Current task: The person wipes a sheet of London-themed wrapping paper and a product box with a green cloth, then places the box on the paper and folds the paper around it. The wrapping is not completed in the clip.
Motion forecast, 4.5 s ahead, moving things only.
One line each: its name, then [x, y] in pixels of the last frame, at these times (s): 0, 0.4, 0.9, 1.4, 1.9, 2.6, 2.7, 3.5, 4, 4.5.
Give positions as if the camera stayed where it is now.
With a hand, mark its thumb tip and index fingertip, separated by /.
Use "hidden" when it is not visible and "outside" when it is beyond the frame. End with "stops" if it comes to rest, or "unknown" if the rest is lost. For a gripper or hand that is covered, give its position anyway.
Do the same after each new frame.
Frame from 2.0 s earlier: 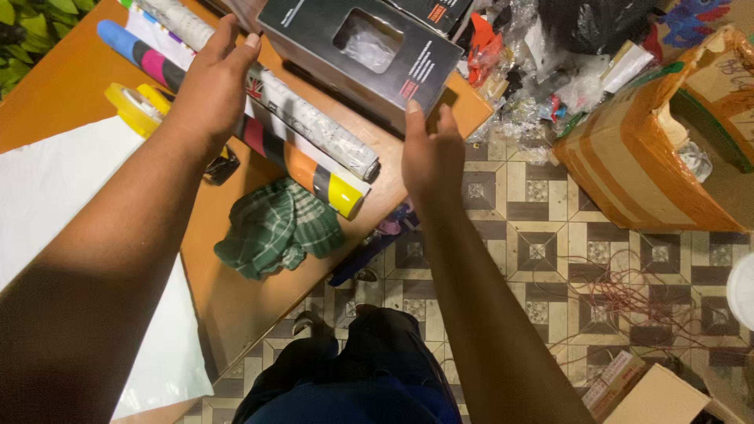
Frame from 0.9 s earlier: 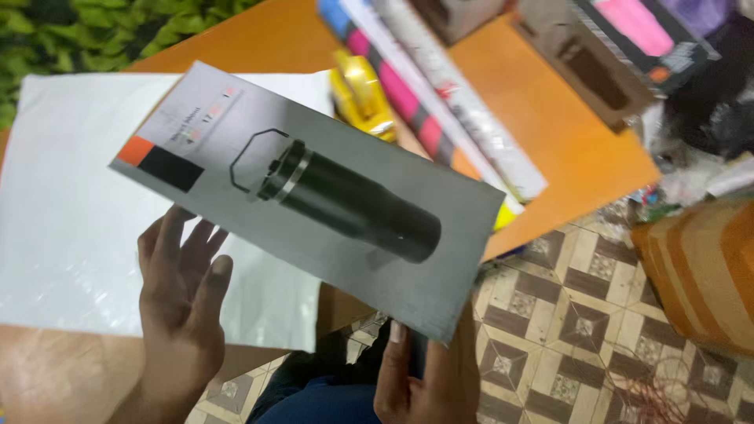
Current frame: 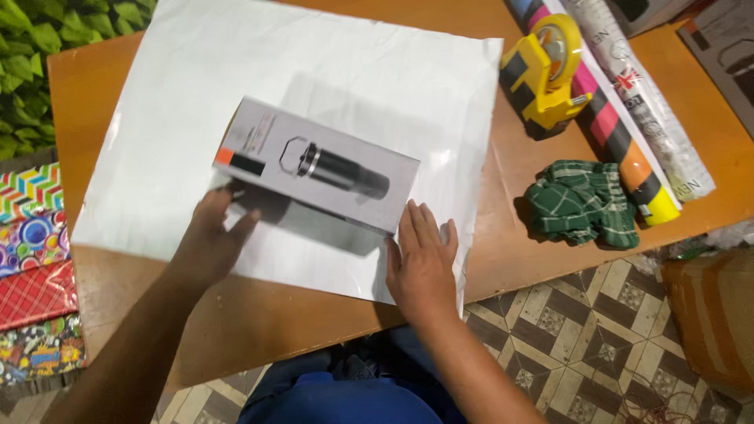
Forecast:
grey and black tumbler product box: [318, 168] [308, 179] [322, 207] [336, 206] [342, 202] [343, 202] [351, 195] [340, 201] [314, 195] [333, 202]
green plaid cloth: [581, 205] [581, 205] [553, 190] [404, 156] [390, 150] [362, 143] [246, 219] [327, 173] [424, 160] [293, 200]
white-backed wrapping paper sheet: [295, 153] [295, 153] [260, 208] stops
left hand: [253, 215]/[246, 193] [243, 212]/[203, 124] [293, 288]/[254, 238] [294, 280]/[243, 207] [303, 275]/[263, 214] [305, 273]/[265, 214] [292, 275]/[277, 230] [297, 277]/[269, 225] [264, 275]/[208, 195] [298, 287]/[241, 216]
right hand: [386, 243]/[406, 208] [496, 227]/[541, 196] [522, 212]/[556, 194] [396, 195]/[425, 134] [383, 171]/[392, 129] [349, 189]/[360, 132] [285, 251]/[275, 191] [334, 209]/[335, 162] [421, 182]/[444, 151] [316, 241]/[324, 186]

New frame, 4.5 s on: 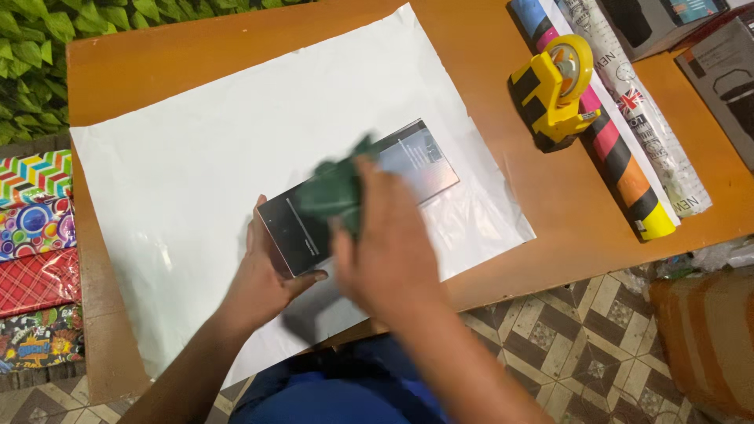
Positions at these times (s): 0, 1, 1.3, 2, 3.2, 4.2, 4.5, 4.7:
grey and black tumbler product box: [357, 198] [367, 199] [361, 195] [351, 202] [358, 175] [356, 180] stops
green plaid cloth: [336, 188] [456, 141] [283, 222] [297, 200] [287, 214] [348, 138] [384, 118] [457, 111]
left hand: [316, 280]/[266, 205] [333, 273]/[277, 198] [320, 270]/[302, 222] [316, 274]/[286, 218] [335, 267]/[315, 222] [345, 264]/[274, 209] [337, 267]/[275, 208] [338, 267]/[274, 207]
right hand: [347, 232]/[361, 178] [447, 149]/[462, 126] [303, 258]/[296, 218] [317, 226]/[310, 190] [311, 255]/[292, 215] [362, 185]/[360, 151] [387, 154]/[387, 122] [450, 119]/[466, 94]

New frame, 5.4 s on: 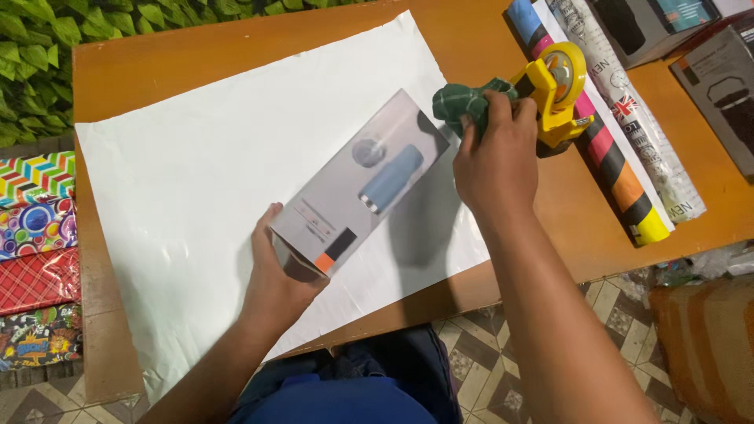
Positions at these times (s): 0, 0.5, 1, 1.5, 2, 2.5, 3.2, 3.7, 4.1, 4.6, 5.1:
grey and black tumbler product box: [359, 184] [362, 188] [368, 185] [366, 184] [365, 181] [277, 198] [240, 185] [249, 190] [258, 204] [252, 196] [274, 203]
green plaid cloth: [471, 104] [397, 173] [379, 139] [392, 115] [452, 111] [400, 127] [192, 199] [226, 195] [250, 146] [222, 208] [417, 143]
left hand: [334, 269]/[279, 209] [332, 296]/[263, 228] [345, 271]/[290, 211] [348, 266]/[293, 207] [347, 266]/[282, 199] [308, 239]/[223, 77] [282, 254]/[220, 160] [284, 265]/[195, 149] [282, 266]/[202, 154] [291, 265]/[227, 164] [282, 268]/[197, 154]
right hand: [463, 122]/[480, 93] [383, 216]/[394, 176] [384, 166]/[380, 134] [396, 144]/[396, 112] [445, 125]/[466, 104] [406, 120]/[415, 104] [204, 216]/[176, 170] [265, 225]/[232, 175] [233, 195]/[201, 148] [244, 224]/[210, 168] [426, 171]/[430, 136]

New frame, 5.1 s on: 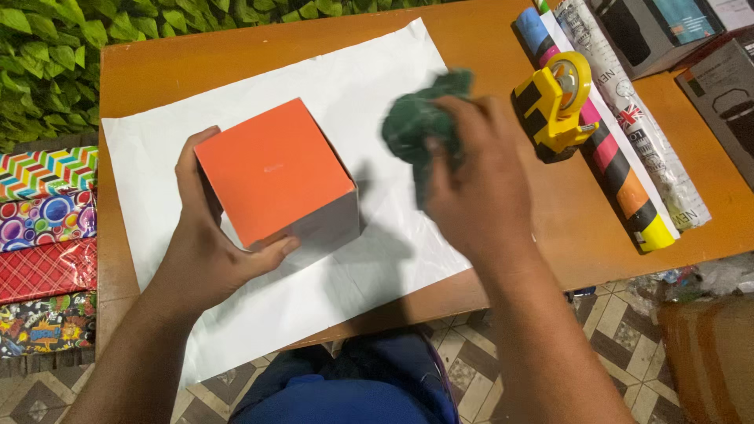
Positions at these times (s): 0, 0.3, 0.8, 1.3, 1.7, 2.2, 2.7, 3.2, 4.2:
grey and black tumbler product box: [283, 183] [289, 180] [471, 218] [496, 151] [498, 64] [460, 76] stops
green plaid cloth: [424, 127] [458, 196] [463, 224] [463, 224] [463, 224] [393, 143] [353, 163] [242, 396] [151, 253]
left hand: [288, 248]/[211, 132] [265, 212]/[193, 137] [409, 192]/[378, 159] [391, 236]/[349, 204] [278, 299]/[221, 271] [245, 306]/[198, 277] [227, 314]/[193, 280] [194, 321]/[181, 286] [146, 275]/[143, 245]
right hand: [432, 157]/[438, 122] [466, 215]/[471, 181] [579, 303]/[562, 227] [540, 223]/[581, 161] [473, 132]/[529, 80] [403, 176]/[408, 141] [378, 182]/[373, 156] [284, 377]/[243, 366] [371, 228]/[375, 188]

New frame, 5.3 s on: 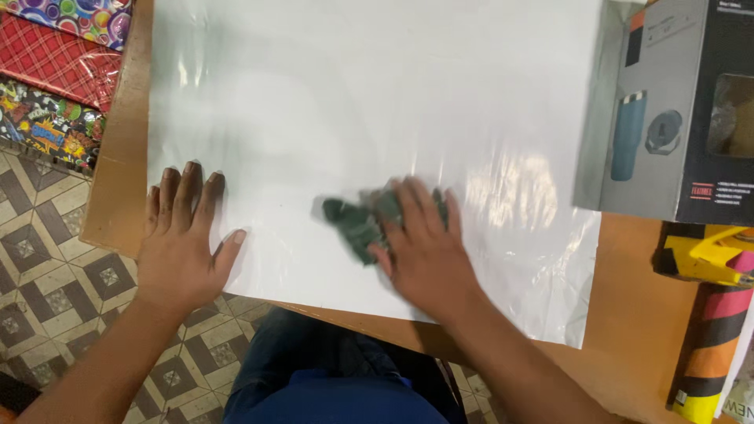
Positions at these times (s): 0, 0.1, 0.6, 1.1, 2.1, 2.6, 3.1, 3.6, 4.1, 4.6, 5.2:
green plaid cloth: [377, 221] [410, 144] [339, 244] [441, 24] [240, 147] [391, 134] [383, 139] [375, 143] [416, 169] [218, 50] [501, 309]
left hand: [241, 230]/[211, 173] [244, 231]/[214, 174] [246, 232]/[216, 176] [244, 235]/[216, 178] [250, 242]/[220, 186] [249, 238]/[218, 182] [242, 235]/[213, 176] [236, 228]/[208, 168] [434, 243]/[454, 192] [248, 73]/[255, 29] [459, 307]/[472, 248]
right hand: [375, 241]/[386, 201] [407, 172]/[422, 119] [366, 258]/[326, 218] [418, 64]/[426, 28] [256, 174]/[234, 136] [414, 175]/[420, 160] [534, 52]/[546, 34] [365, 195]/[365, 153] [476, 262]/[509, 216] [476, 265]/[504, 220] [483, 329]/[506, 270]

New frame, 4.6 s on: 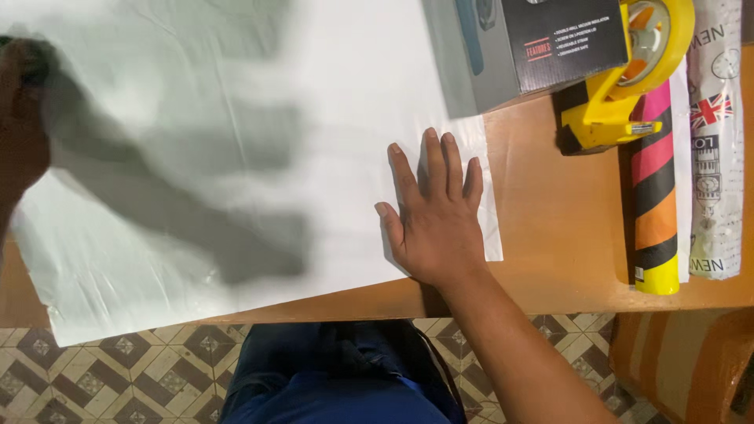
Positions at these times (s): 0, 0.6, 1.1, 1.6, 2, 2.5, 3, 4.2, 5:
grey and black tumbler product box: [536, 29] [536, 29] [536, 29] [536, 29] outside [154, 36] [172, 49] stops
green plaid cloth: [26, 65] [370, 234] [585, 221] [567, 257] stops
white-backed wrapping paper sheet: [242, 135] [242, 135] [242, 135] [247, 118] [227, 114] [218, 113] [218, 113] [197, 116] [211, 104]
left hand: [81, 82]/[67, 32] [341, 249]/[342, 184] [223, 234]/[170, 175] [210, 243]/[163, 193] [210, 244]/[157, 196] [208, 243]/[157, 193] [205, 243]/[153, 194] [34, 199]/outside [21, 202]/outside
right hand: [385, 205]/[400, 151] [364, 263]/[388, 196] [522, 225]/[597, 182] [508, 69]/outside [484, 43]/outside [245, 161]/[232, 30] [242, 166]/[270, 36] [443, 228]/[489, 193] [460, 217]/[484, 197]

